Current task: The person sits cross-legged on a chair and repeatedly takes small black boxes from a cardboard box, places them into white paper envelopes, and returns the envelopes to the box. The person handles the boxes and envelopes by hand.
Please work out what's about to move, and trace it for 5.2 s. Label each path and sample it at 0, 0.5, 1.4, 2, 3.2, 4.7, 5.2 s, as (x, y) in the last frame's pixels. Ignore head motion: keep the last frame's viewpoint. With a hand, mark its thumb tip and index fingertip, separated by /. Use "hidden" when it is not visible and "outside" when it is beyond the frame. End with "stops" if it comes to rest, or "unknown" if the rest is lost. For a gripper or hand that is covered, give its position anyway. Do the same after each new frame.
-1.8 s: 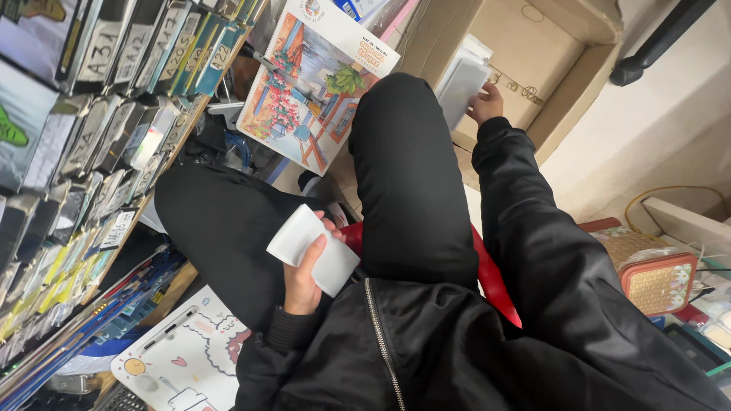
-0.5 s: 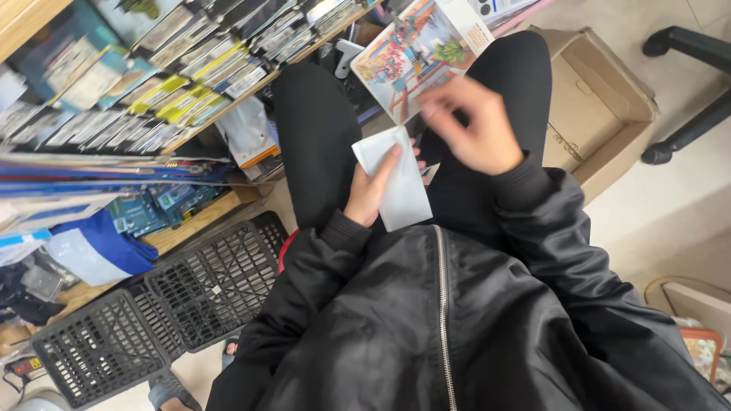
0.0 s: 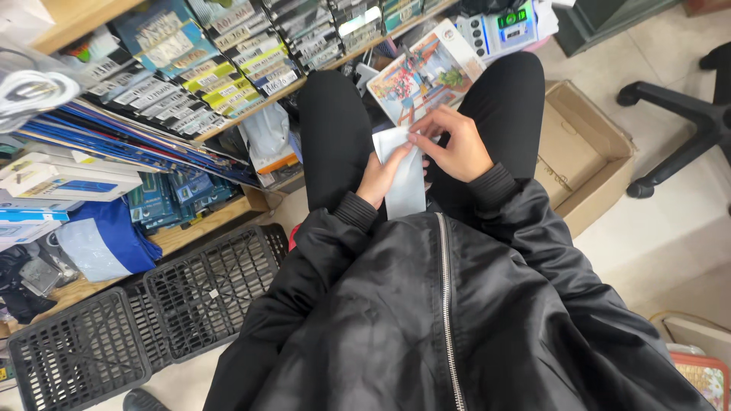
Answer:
black screen protector with gold print: hidden hidden hidden (429, 130) (422, 141) (401, 126) (406, 131)
white paper envelope: (401, 174) (409, 160) (410, 168) (416, 167) (401, 183) (393, 176) (396, 176)
left hand: (441, 138)/(420, 145) (399, 127)/(429, 146) (406, 134)/(432, 154) (410, 138)/(438, 161) (400, 132)/(433, 145) (382, 121)/(417, 129) (385, 126)/(420, 144)
right hand: (412, 138)/(410, 130) (427, 122)/(428, 119) (429, 128)/(428, 128) (442, 104)/(441, 109) (441, 109)/(445, 86) (395, 157)/(394, 131) (414, 131)/(417, 115)

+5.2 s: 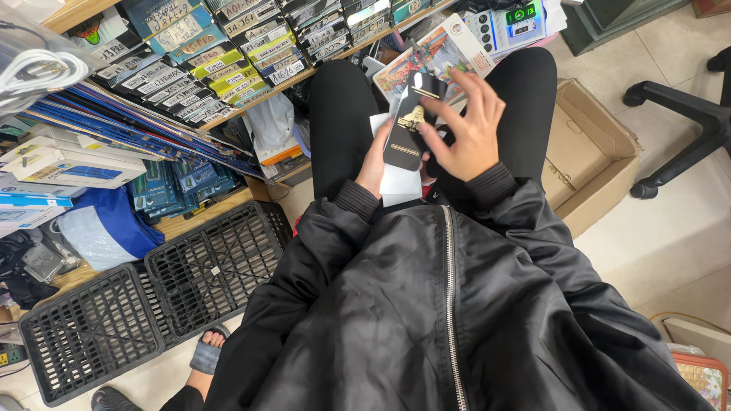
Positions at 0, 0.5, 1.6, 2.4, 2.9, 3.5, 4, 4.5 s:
black screen protector with gold print: (412, 121) (386, 109) (403, 115) (400, 115) (402, 116) (402, 115) (404, 116) (395, 112)
stack of white paper envelopes: (395, 159) (380, 153) (391, 158) (388, 158) stops
left hand: (391, 117)/(426, 135) (389, 113)/(423, 122) (385, 114)/(417, 118) (383, 105)/(413, 112) (382, 114)/(413, 118) (380, 113)/(411, 117) (382, 114)/(420, 122) (374, 111)/(410, 114)
right hand: (420, 121)/(423, 105) (391, 167)/(389, 147) (407, 136)/(407, 120) (403, 152)/(396, 132) (413, 125)/(413, 111) (414, 125)/(413, 110) (423, 117)/(422, 96) (407, 139)/(397, 117)

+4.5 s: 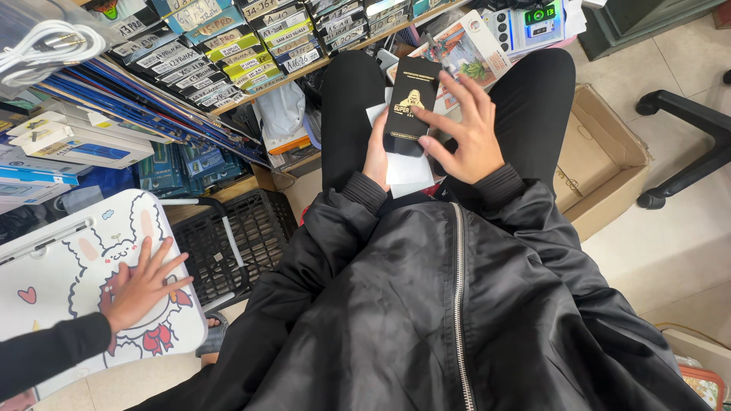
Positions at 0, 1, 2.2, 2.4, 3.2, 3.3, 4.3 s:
black screen protector with gold print: (411, 106) (422, 113) (426, 116) (432, 123) (398, 102) (397, 102) (419, 112)
left hand: (390, 104)/(426, 109) (401, 108)/(438, 121) (405, 111)/(423, 108) (412, 115)/(434, 117) (378, 98)/(411, 101) (379, 99)/(413, 102) (398, 107)/(435, 117)
right hand: (423, 134)/(414, 111) (447, 108)/(445, 78) (413, 142)/(410, 103) (435, 114)/(441, 75) (400, 168)/(390, 144) (402, 166)/(393, 146) (445, 106)/(445, 80)

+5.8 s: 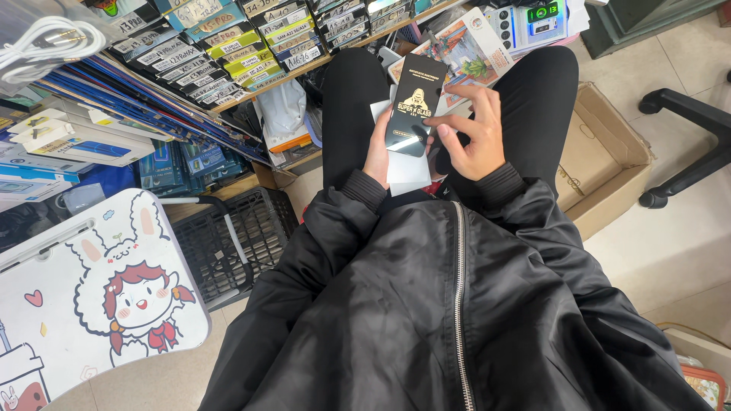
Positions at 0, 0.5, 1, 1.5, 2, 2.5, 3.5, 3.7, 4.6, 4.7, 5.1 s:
black screen protector with gold print: (416, 106) (424, 112) (429, 119) (430, 119) (416, 107) (426, 112) (509, 63) (505, 60) (462, 88) (459, 93) (458, 94)
white paper envelope: (405, 161) (408, 164) (409, 167) (409, 168) (404, 161) (410, 164) (430, 149) stops
stack of white paper envelopes: (399, 150) (402, 152) (406, 154) (406, 154) (398, 150) (404, 153) (404, 133) stops
left hand: (394, 103)/(424, 112) (400, 108)/(439, 118) (409, 113)/(432, 112) (410, 114)/(427, 107) (397, 97)/(426, 105) (405, 107)/(435, 120) (431, 132)/(420, 114) (434, 134)/(426, 115) (428, 127)/(423, 111) stops
right hand: (442, 126)/(428, 123) (458, 103)/(456, 80) (442, 112)/(446, 76) (427, 125)/(428, 88) (406, 162)/(396, 151) (448, 104)/(440, 112) (534, 74)/(521, 83) (528, 72)/(519, 85) (486, 85)/(485, 89) (484, 87)/(500, 58) (482, 88)/(502, 49)

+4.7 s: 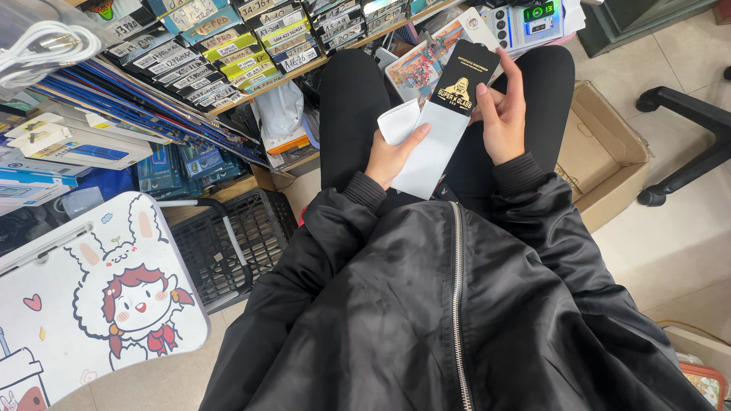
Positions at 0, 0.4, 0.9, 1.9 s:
black screen protector with gold print: (456, 92) (455, 94) (429, 126) hidden
white paper envelope: (428, 150) (428, 150) (425, 147) (616, 81)
right hand: (481, 86)/(496, 57) (479, 87)/(499, 49) (453, 104)/(452, 97) (663, 66)/(663, 58)

